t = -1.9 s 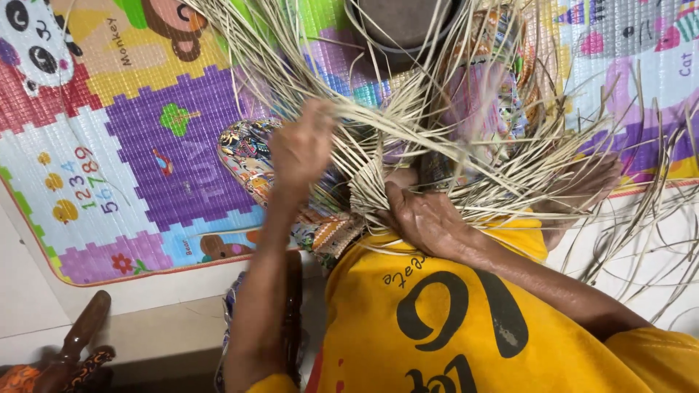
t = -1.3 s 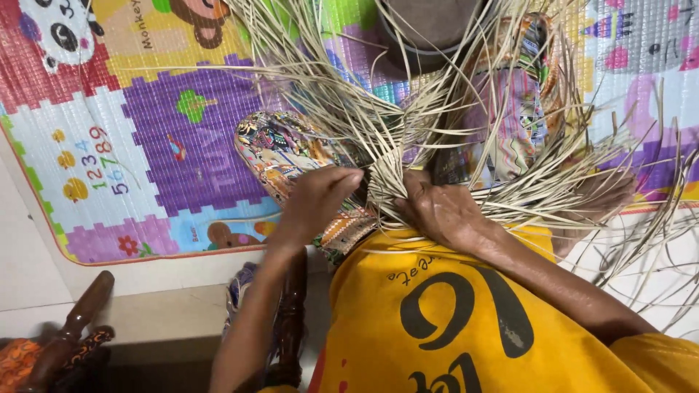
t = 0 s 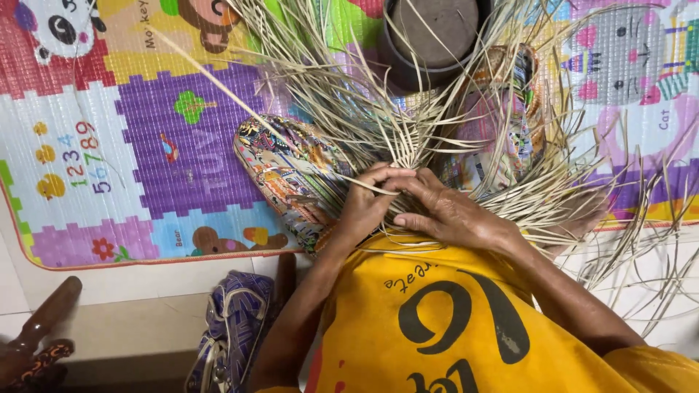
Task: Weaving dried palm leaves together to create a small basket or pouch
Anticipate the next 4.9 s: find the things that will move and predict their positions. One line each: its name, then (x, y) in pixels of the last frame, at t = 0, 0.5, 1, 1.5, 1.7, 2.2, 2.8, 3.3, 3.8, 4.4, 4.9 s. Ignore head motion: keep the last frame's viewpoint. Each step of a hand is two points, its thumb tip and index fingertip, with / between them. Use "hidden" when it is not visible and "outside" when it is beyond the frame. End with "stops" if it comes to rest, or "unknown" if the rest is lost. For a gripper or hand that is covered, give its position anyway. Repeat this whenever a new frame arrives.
partly woven palm leaf basket with long loose strands: (402, 169) (398, 168) (380, 156) (382, 162) (377, 165) (378, 169) (384, 169) (389, 166) (384, 165) (385, 162) (388, 172)
left hand: (399, 187)/(409, 172) (380, 169)/(404, 153) (366, 173)/(365, 163) (363, 181)/(357, 162) (360, 174)/(356, 165) (365, 152)/(357, 154) (378, 161)/(378, 165) (391, 164)/(382, 155) (363, 171)/(365, 165) (362, 158)/(353, 159) (364, 173)/(367, 181)
right hand: (399, 223)/(385, 183) (398, 240)/(386, 189) (570, 241)/(552, 252) (523, 150)/(531, 131) (391, 203)/(387, 175) (387, 208)/(376, 183) (394, 190)/(387, 169) (383, 174)/(390, 170) (365, 167)/(360, 157) (390, 171)/(391, 160) (394, 209)/(398, 183)

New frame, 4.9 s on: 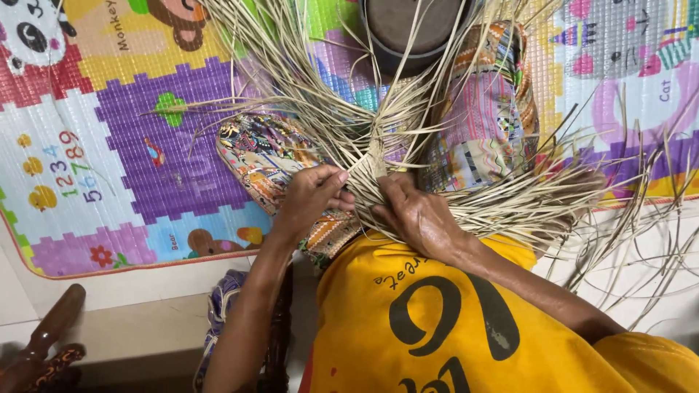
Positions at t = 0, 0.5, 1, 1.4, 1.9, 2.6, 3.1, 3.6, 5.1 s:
left hand: (344, 172)/(349, 179) (355, 183)/(360, 186) (357, 186)/(363, 190) (366, 185)/(371, 190) (363, 178)/(365, 181) (365, 182)/(364, 176) (365, 177)/(367, 188) (368, 176)/(367, 190) (353, 150)/(356, 164)
right hand: (377, 207)/(380, 180) (352, 177)/(352, 175) (370, 205)/(373, 200) (380, 194)/(388, 191) (363, 166)/(372, 154) (366, 178)/(374, 171) (387, 198)/(390, 194) (376, 191)/(388, 183) (389, 170)/(396, 156)

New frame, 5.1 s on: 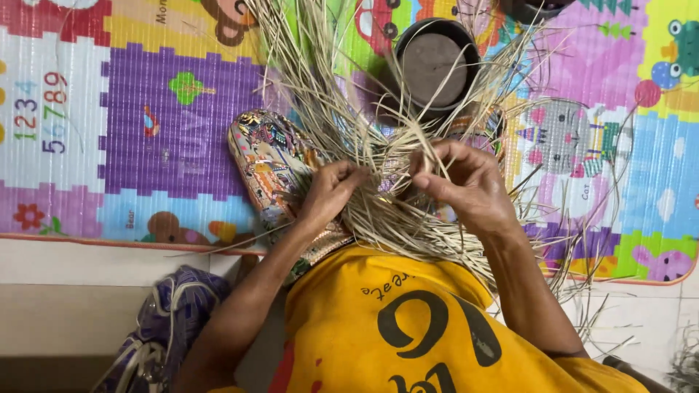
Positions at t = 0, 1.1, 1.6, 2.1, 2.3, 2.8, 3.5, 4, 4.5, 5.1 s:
left hand: (360, 171)/(359, 183) (372, 180)/(358, 193) (373, 178)/(369, 181) (365, 179)/(360, 183) (370, 178)/(364, 184) (367, 179)/(362, 188) (374, 186)/(369, 188) (371, 176)/(368, 171) (362, 173)/(355, 188) (372, 184)/(353, 202)
right hand: (406, 185)/(414, 175) (382, 196)/(383, 196) (400, 139)/(413, 137) (376, 173)/(377, 167) (369, 186)/(376, 180) (383, 200)/(388, 200) (387, 174)/(386, 177) (373, 180)/(390, 162) (371, 190)/(382, 186) (380, 203)/(380, 203)

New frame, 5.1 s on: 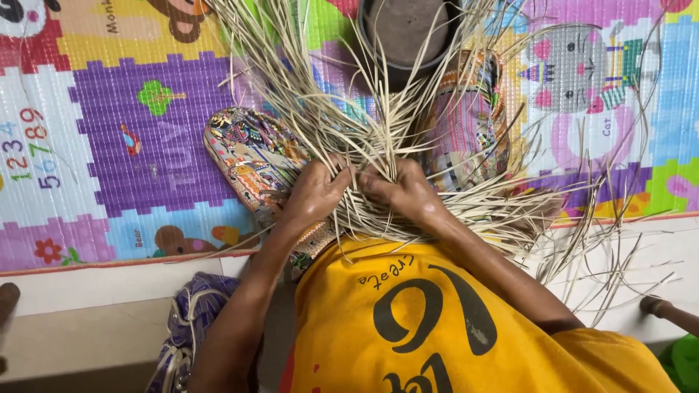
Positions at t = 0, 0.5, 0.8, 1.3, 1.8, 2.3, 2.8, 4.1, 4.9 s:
left hand: (352, 172)/(336, 195) (346, 171)/(340, 171) (337, 157)/(337, 164) (336, 160)/(331, 172) (342, 159)/(338, 165) (336, 168)/(336, 173) (344, 152)/(344, 153) (341, 164)/(330, 161) (353, 177)/(364, 170)
right hand: (364, 192)/(366, 191) (367, 159)/(379, 147) (365, 184)/(367, 179) (343, 172)/(343, 163) (351, 180)/(348, 158) (516, 183)/(501, 193) (400, 216)/(391, 188) (354, 206)/(365, 196) (369, 186)/(370, 198)

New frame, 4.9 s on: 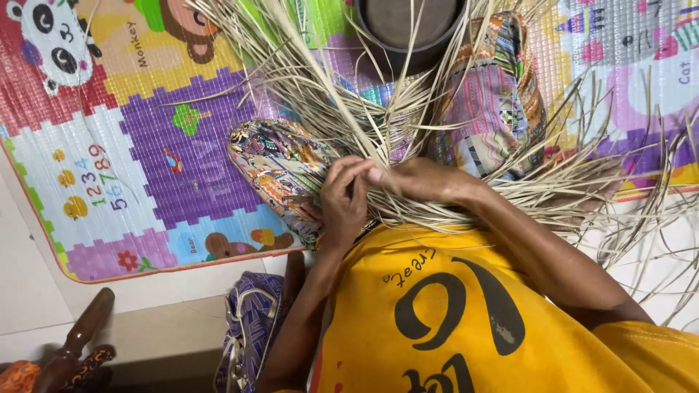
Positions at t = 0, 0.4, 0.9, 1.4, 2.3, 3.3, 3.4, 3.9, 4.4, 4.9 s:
partly woven palm leaf basket with long loose strands: (377, 162) (378, 158) (367, 156) (366, 156) (359, 150) (346, 147) (346, 148) (349, 150) (355, 157) (361, 165)
left hand: (363, 171)/(373, 162) (359, 145)/(360, 157) (330, 157)/(335, 177) (324, 148)/(341, 145) (316, 143)/(325, 136) (299, 145)/(311, 134) (301, 146)/(312, 136) (304, 153)/(316, 143) (324, 158)/(323, 154) (333, 170)/(335, 171)
right hand: (376, 180)/(388, 189) (389, 214)/(390, 197) (522, 255)/(522, 186) (363, 238)/(357, 208) (373, 226)/(351, 195) (372, 232)/(363, 192) (372, 229)/(364, 191) (376, 214)/(364, 195) (379, 230)/(373, 200) (364, 238)/(364, 173)

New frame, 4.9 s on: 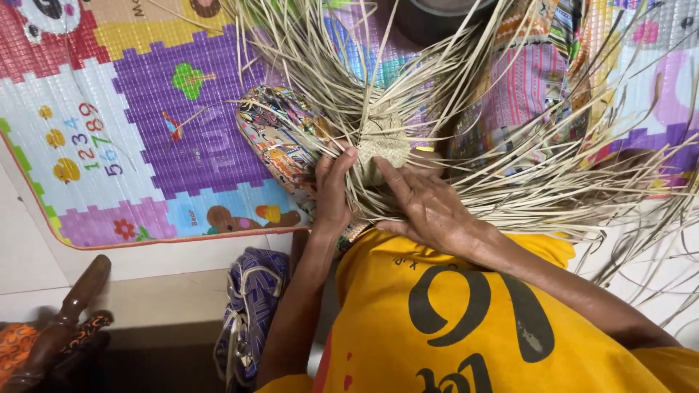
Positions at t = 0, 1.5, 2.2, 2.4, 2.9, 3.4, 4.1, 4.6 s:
partly woven palm leaf basket with long loose strands: (381, 151) (387, 149) (390, 144) (390, 143) (395, 145) stops
left hand: (351, 154)/(353, 155) (359, 155)/(359, 156) (363, 156)/(362, 156) (364, 154)/(364, 154) (381, 146)/(381, 141) (403, 145)/(397, 132) (407, 159)/(415, 130) (363, 128)/(360, 125)
right hand: (377, 227)/(383, 159) (387, 226)/(380, 161) (390, 224)/(383, 156) (392, 223)/(384, 152) (407, 229)/(399, 142) (410, 152)/(406, 135) (328, 180)/(325, 157) (404, 175)/(421, 159)

